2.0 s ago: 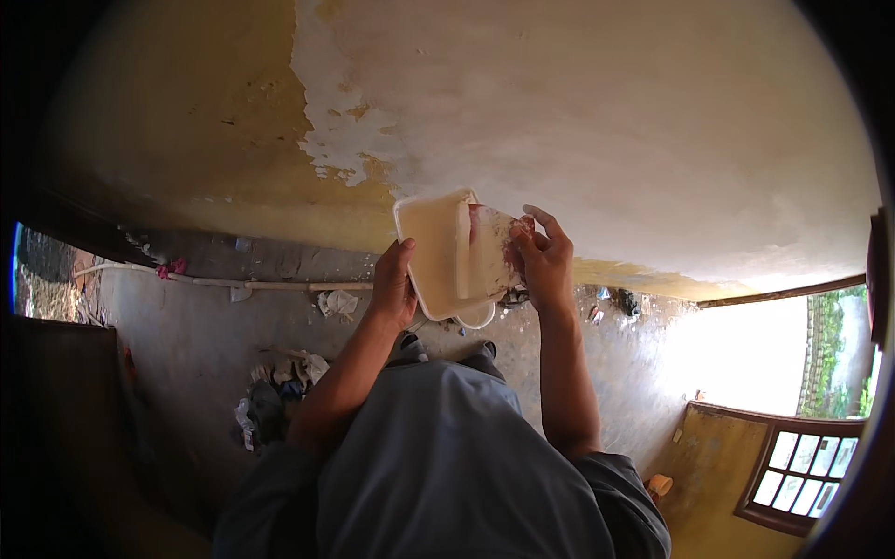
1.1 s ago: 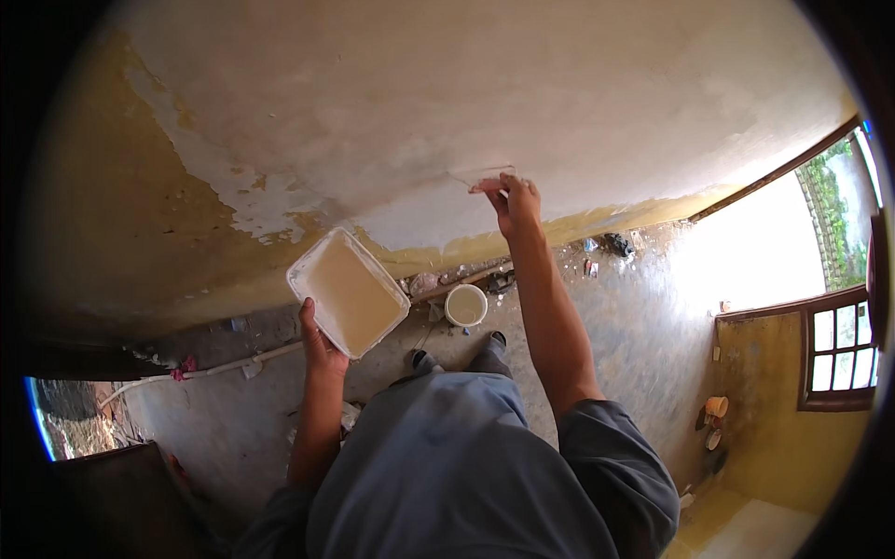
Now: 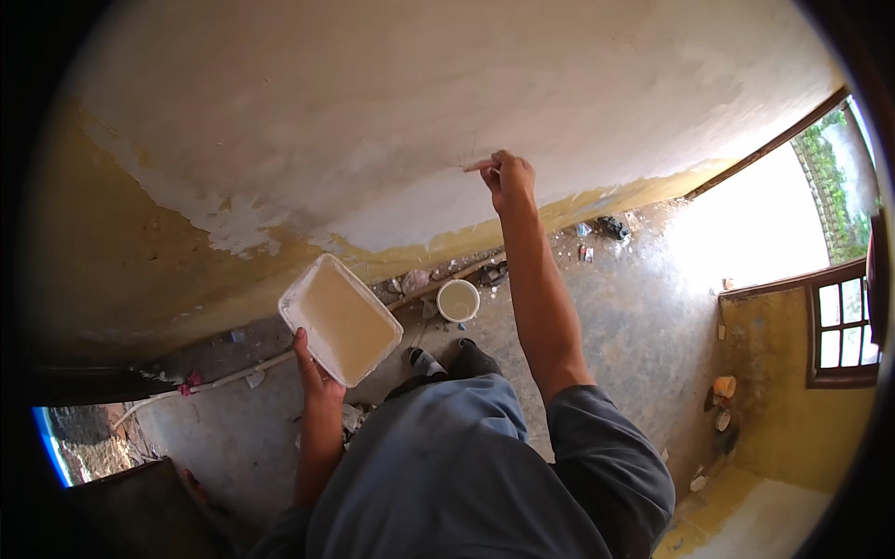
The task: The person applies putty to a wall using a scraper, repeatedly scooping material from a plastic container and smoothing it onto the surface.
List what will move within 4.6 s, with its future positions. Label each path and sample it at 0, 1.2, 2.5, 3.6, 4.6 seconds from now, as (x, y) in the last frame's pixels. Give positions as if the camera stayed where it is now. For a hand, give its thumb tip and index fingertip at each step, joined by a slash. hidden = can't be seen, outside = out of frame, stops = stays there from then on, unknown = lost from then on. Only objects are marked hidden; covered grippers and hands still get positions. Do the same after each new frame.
wide putty scraper with red grip: (480, 162) (605, 134) (435, 182) (447, 196) (418, 196)
right hand: (497, 155)/(499, 156) (608, 145)/(611, 135) (433, 209)/(448, 184) (462, 215)/(458, 198) (425, 221)/(424, 204)

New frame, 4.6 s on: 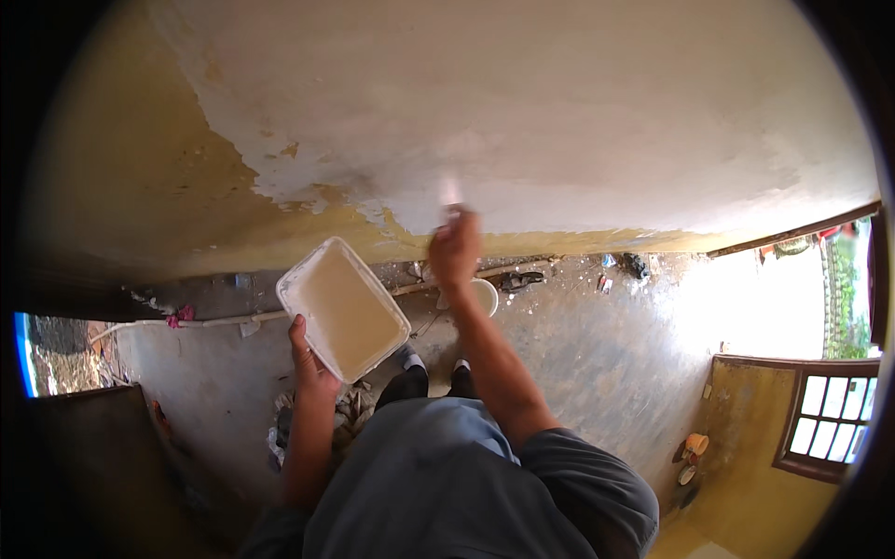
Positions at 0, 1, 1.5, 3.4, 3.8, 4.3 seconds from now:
white rectangular plastic putty container: (343, 309) (453, 290) (451, 282) (424, 268) (423, 267) (429, 261)
wide putty scraper with red grip: (450, 194) (494, 279) (443, 274) (456, 236) (424, 241) (433, 235)
left hand: (296, 318)/(318, 298) (415, 282)/(434, 271) (424, 275)/(437, 265) (383, 257)/(401, 247) (391, 249)/(408, 245) (396, 245)/(413, 238)
right hand: (450, 223)/(455, 205) (511, 268)/(519, 232) (461, 284)/(458, 242) (466, 226)/(475, 187) (440, 247)/(440, 210) (445, 231)/(450, 195)

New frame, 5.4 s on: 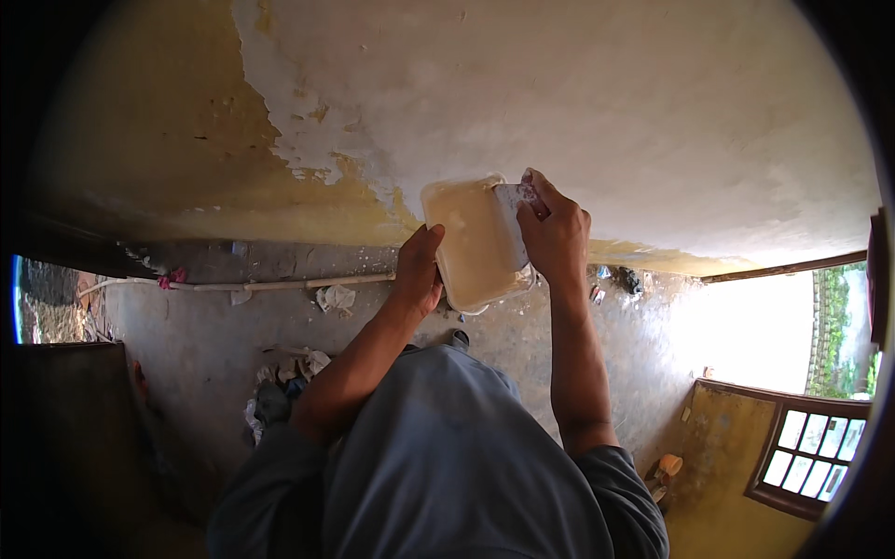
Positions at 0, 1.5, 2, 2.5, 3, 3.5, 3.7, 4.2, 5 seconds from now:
white rectangular plastic putty container: (474, 243) (455, 248) (459, 251) (448, 256) (458, 255) (448, 250) (457, 245) (442, 256) (449, 252)
wide putty scraper with red grip: (516, 211) (472, 225) (490, 224) (454, 233) (481, 226) (457, 230) (487, 210) (433, 232) (459, 224)
left hand: (440, 226)/(453, 222) (428, 233)/(440, 231) (423, 238)/(436, 234) (425, 238)/(436, 233) (425, 241)/(438, 234) (427, 236)/(434, 227) stops
right hand: (526, 207)/(533, 175) (483, 232)/(488, 194) (504, 219)/(512, 182) (465, 245)/(464, 206) (493, 222)/(498, 185) (477, 237)/(474, 203) (499, 218)/(497, 183) (446, 240)/(438, 205) (471, 228)/(472, 191)

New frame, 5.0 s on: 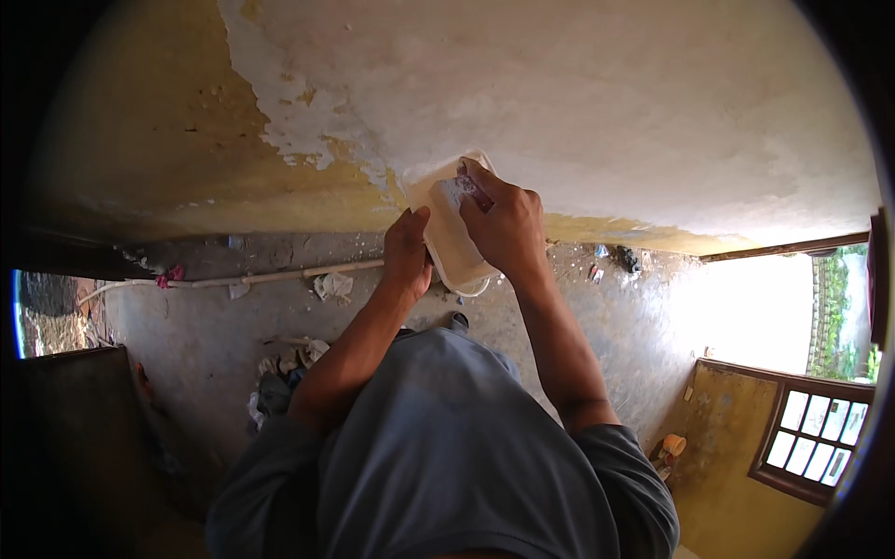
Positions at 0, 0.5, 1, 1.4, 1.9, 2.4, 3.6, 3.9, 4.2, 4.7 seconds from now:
white rectangular plastic putty container: (450, 225) (444, 223) (450, 220) (459, 219) (476, 224) (474, 224) (462, 216) stops
wide putty scraper with red grip: (460, 194) (445, 194) (455, 190) (478, 189) (494, 199) (484, 202) (468, 193) stops
left hand: (423, 208)/(436, 202) (424, 206)/(439, 200) (425, 206)/(437, 204) (426, 205)/(440, 200) (449, 207)/(461, 207) (451, 206)/(462, 206) (442, 202)/(454, 198) (443, 204)/(455, 198) stops
right hand: (472, 198)/(472, 162) (459, 201)/(465, 162) (474, 207)/(479, 152) (485, 207)/(490, 159) (501, 219)/(511, 175) (497, 223)/(510, 177) (482, 216)/(494, 172) stops

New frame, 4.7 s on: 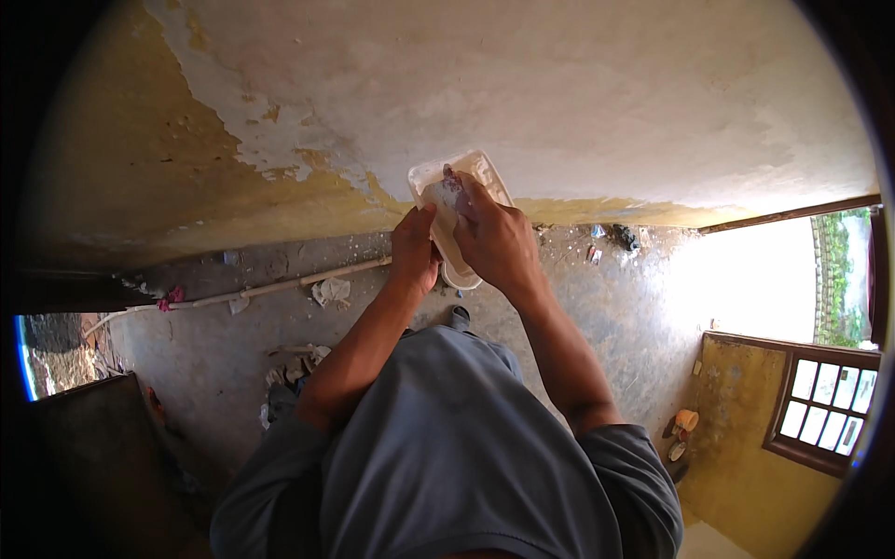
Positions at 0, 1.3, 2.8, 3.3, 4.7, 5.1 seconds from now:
white rectangular plastic putty container: (450, 218) (447, 212) (450, 231) (455, 232) (375, 216) (300, 194)
wide putty scraper with red grip: (443, 193) (451, 185) (461, 218) (468, 209) (431, 181) (290, 64)
left hand: (430, 205)/(443, 202) (420, 203)/(430, 195) (426, 218)/(436, 211) (429, 220)/(438, 212) (336, 208)/(354, 202) (257, 201)/(273, 192)
right hand: (467, 216)/(470, 172) (473, 222)/(462, 181) (482, 237)/(476, 193) (490, 228)/(492, 186) (464, 202)/(467, 166) (294, 90)/(318, 59)

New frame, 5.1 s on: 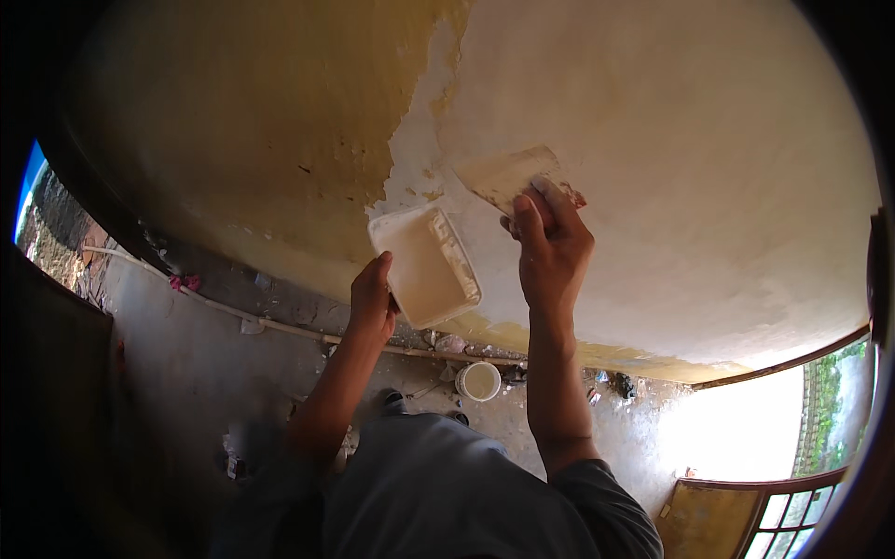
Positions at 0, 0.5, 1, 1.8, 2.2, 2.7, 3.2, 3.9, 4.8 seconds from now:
white rectangular plastic putty container: (424, 266) (380, 304) (375, 305) (391, 303) (395, 302) (414, 297) (433, 298) (373, 270) (350, 298)
wide putty scraper with red grip: (516, 180) outside (529, 95) (438, 210) (446, 100) (448, 275) (444, 282) (437, 265) (429, 231)
left hand: (386, 253)/(398, 252) (343, 296)/(354, 292) (339, 299)/(350, 295) (355, 297)/(368, 297) (362, 293)/(373, 291) (383, 281)/(398, 282) (409, 282)/(420, 281) (339, 257)/(354, 256) (316, 291)/(332, 286)
right hand: (520, 203)/(529, 186) outside outside (435, 209)/(451, 220) (469, 98)/(486, 110) (473, 282)/(480, 232) (452, 290)/(461, 268) (459, 280)/(449, 277) (448, 236)/(431, 232)

